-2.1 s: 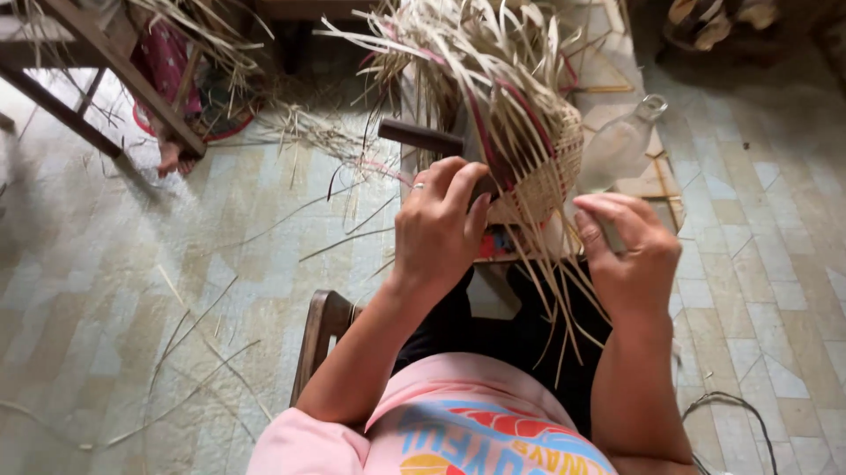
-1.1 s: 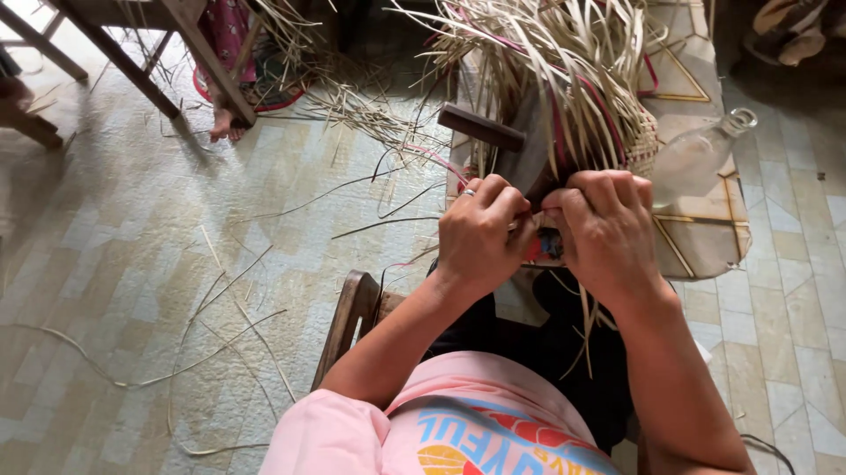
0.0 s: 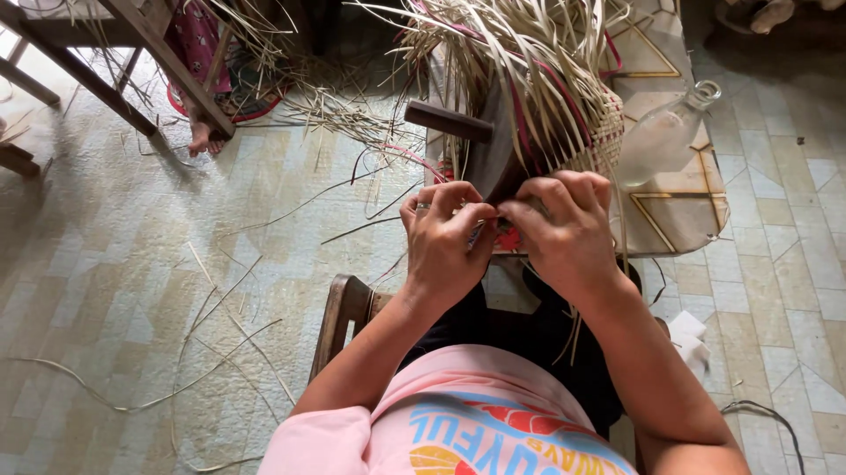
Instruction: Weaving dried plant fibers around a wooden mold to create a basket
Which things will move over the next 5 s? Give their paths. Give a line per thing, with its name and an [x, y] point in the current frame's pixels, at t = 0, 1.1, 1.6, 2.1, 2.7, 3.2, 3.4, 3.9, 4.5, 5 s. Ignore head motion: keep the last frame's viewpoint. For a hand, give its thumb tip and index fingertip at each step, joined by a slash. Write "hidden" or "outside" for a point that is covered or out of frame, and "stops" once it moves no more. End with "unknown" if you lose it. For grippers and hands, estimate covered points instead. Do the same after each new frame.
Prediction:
partly woven basket on wooden mold: [545, 135] [542, 138] [547, 139] [546, 136] [544, 135] [548, 135] [546, 138] [538, 137] [540, 159] [541, 153]
left hand: [493, 222]/[489, 218] [498, 223]/[492, 213] [494, 207]/[485, 210] [479, 206]/[468, 206] [461, 209]/[486, 218] [435, 118]/[448, 127] [472, 88]/[463, 95] [484, 101]/[488, 87] [431, 77]/[436, 76] [505, 235]/[488, 225]
right hand: [511, 211]/[507, 212] [579, 181]/[602, 156] [605, 186]/[652, 138] [621, 181]/[634, 139] [642, 149]/[590, 146] [654, 131]/[599, 127] [662, 120]/[613, 126] [631, 160]/[590, 138] [638, 162]/[595, 150] [644, 211]/[652, 177]

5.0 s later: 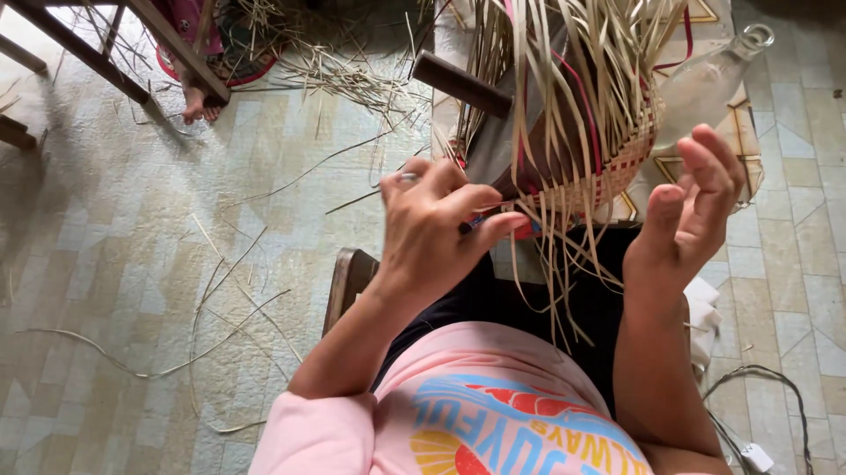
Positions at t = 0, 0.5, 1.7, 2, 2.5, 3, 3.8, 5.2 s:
partly woven basket on wooden mold: [558, 121] [562, 121] [576, 115] [576, 100] [576, 99] [570, 100] stops
left hand: [516, 214]/[496, 202] [246, 92]/[243, 104] [526, 262]/[511, 220] [516, 188]/[496, 142] [615, 296]/[634, 234] [613, 231]/[603, 193] [602, 150]/[588, 163] [600, 145]/[609, 151]
right hand: [674, 188]/[684, 148] [671, 200]/[689, 178] [619, 163]/[627, 158] [622, 143]/[632, 139] [627, 133]/[628, 134] [574, 172]/[602, 170] [611, 152]/[603, 141] [621, 141]/[622, 141]

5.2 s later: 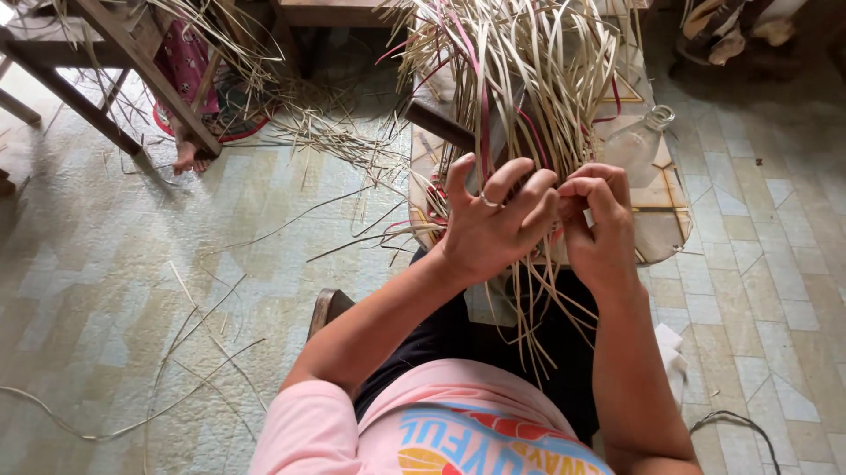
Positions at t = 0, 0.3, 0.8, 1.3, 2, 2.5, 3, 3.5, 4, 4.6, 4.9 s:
left hand: [546, 193]/[553, 198] [529, 176]/[538, 180] [529, 162]/[532, 165] [238, 89]/[234, 54] [522, 209]/[527, 214] [484, 228]/[489, 226] [478, 166]/[477, 159] [386, 111]/[391, 144] [476, 222]/[470, 222] [477, 217]/[468, 214] [482, 215]/[469, 198]
right hand: [565, 192]/[565, 191] [556, 187]/[556, 189] [566, 191]/[565, 192] [566, 199]/[572, 184] [570, 185]/[574, 183] [594, 142]/[587, 137] [696, 195]/[676, 176] [652, 216]/[656, 207] [567, 212]/[555, 262] [564, 197]/[555, 211] [554, 205]/[559, 197]

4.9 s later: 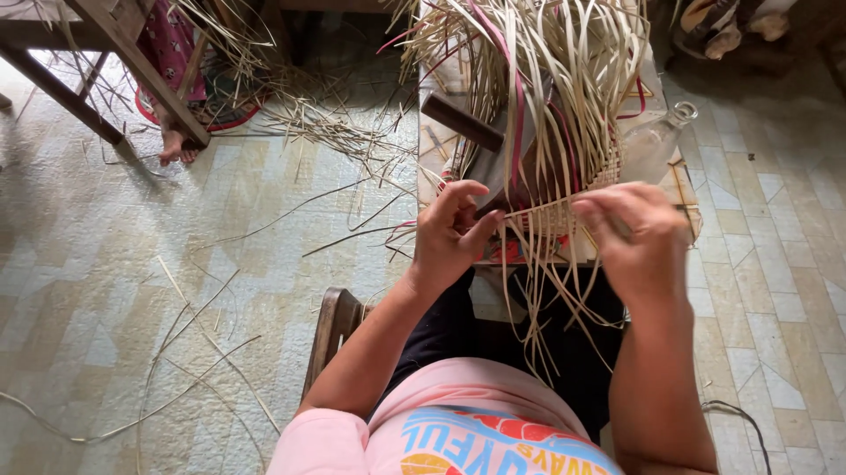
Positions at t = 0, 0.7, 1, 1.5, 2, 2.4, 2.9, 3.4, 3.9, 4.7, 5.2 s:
partly woven basket on wooden mold: [545, 152] [548, 146] [554, 140] [553, 143] [553, 143] [554, 143] [558, 142] [565, 151] [556, 152] [553, 154] [550, 156]
left hand: [501, 215]/[488, 197] [505, 214]/[497, 202] [504, 218]/[496, 200] [500, 218]/[500, 188] [505, 217]/[502, 156] [511, 217]/[507, 160] [508, 215]/[509, 159] [514, 218]/[514, 200] [509, 208]/[508, 211] [521, 215]/[512, 216] [511, 218]/[507, 229]
right hand: [577, 205]/[582, 196] [507, 188]/[512, 180] [499, 205]/[507, 185] [513, 188]/[521, 185] [508, 185]/[523, 183] [516, 209]/[525, 202] [512, 162]/[529, 173] [537, 152]/[544, 153] [533, 220]/[516, 209] [701, 42]/[683, 56] [562, 197]/[573, 207]

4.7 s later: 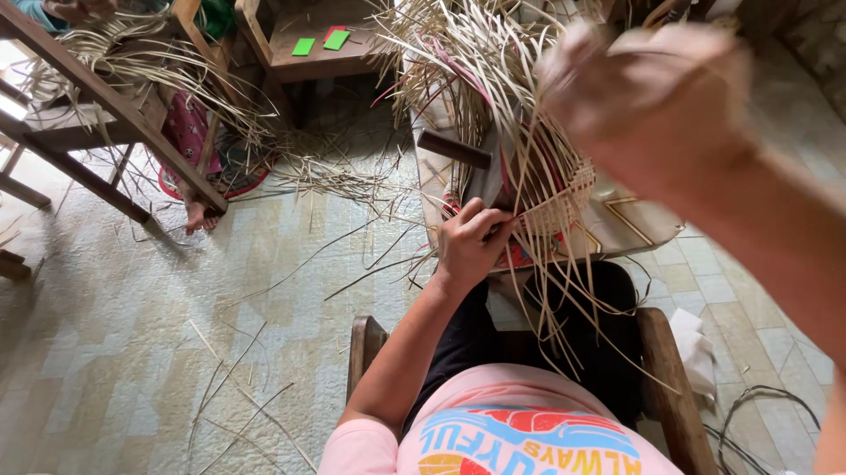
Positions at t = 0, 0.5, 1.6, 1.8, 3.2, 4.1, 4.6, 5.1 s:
right hand: [616, 59]/[606, 71] [545, 196]/[556, 203] [611, 300]/[610, 323] [625, 259]/[598, 249] [517, 276]/[519, 279] [613, 266]/[559, 243] [576, 218]/[577, 225] [569, 214]/[583, 196]

